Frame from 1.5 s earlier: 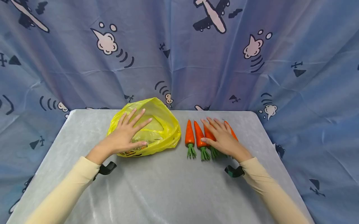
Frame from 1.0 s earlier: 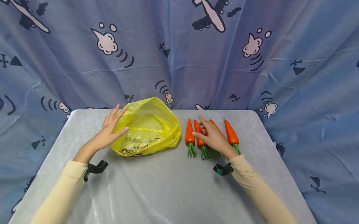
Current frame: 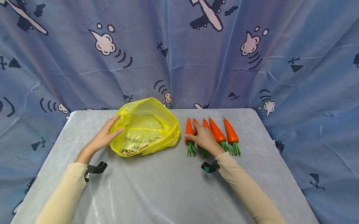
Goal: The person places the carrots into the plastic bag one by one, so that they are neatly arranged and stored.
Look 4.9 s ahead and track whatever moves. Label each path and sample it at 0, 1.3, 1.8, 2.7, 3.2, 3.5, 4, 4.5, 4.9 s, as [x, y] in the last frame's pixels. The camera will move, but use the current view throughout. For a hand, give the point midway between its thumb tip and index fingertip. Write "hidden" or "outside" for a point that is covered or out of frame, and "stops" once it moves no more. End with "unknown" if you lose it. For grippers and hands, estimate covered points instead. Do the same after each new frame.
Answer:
orange carrot with green top: [189, 134] [187, 134] [186, 134] [187, 132] [189, 123] [185, 119] [170, 120] [161, 123] [158, 124]
right hand: [195, 128] [193, 132] [191, 132] [192, 131] [194, 122] [190, 118] [176, 119] [167, 122] [164, 123]

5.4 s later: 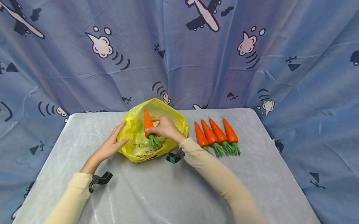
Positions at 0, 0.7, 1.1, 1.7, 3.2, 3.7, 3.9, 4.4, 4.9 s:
orange carrot with green top: [149, 127] [143, 127] [142, 129] [142, 133] [138, 133] [136, 133] [136, 133] [133, 135] [132, 136]
right hand: [154, 125] [149, 125] [149, 128] [148, 134] [145, 135] [142, 135] stops

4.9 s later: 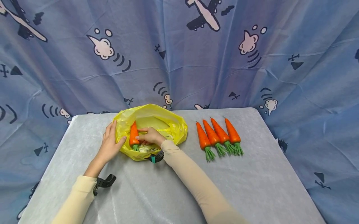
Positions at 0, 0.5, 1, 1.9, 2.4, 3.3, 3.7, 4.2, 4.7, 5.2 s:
yellow plastic bag: [150, 131] [152, 130] [151, 130] [154, 131] [161, 133] stops
orange carrot with green top: [134, 136] [132, 138] [132, 139] [136, 139] [142, 139] [143, 142] stops
left hand: [127, 128] [130, 129] [133, 129] [135, 130] [142, 131] stops
right hand: [143, 134] [142, 135] [141, 135] [145, 137] [151, 138] [151, 140] [152, 140] [153, 141] [153, 142] [156, 135]

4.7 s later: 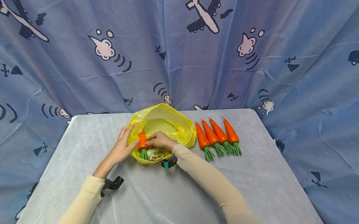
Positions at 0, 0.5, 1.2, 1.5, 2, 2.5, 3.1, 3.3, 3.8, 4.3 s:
orange carrot with green top: [203, 139] [203, 139] [203, 139] [203, 139] [203, 139] [202, 139] [202, 139] [202, 140] [204, 137] [208, 128]
right hand: [152, 142] [156, 135] [187, 125] [203, 128] [211, 134] [211, 137] [209, 139] [208, 140] [211, 138] [216, 131]

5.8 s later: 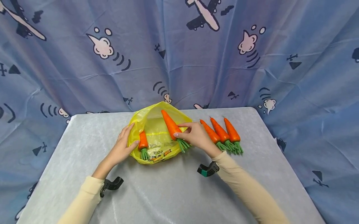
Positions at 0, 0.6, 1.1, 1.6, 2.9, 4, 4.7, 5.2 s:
orange carrot with green top: [173, 129] [164, 130] [161, 129] [157, 130] [153, 137] stops
right hand: [182, 130] [172, 131] [169, 130] [165, 132] [160, 138] [160, 139] [165, 131] [178, 126]

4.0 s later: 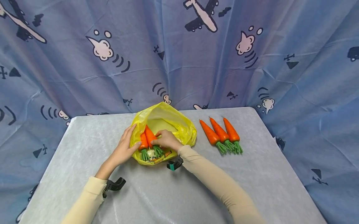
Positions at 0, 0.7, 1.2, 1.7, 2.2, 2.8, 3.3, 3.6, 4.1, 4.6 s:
right hand: [160, 140] [165, 131] [177, 126] [199, 121] [217, 124] [220, 129] [217, 131] [216, 132] [218, 132] [216, 134]

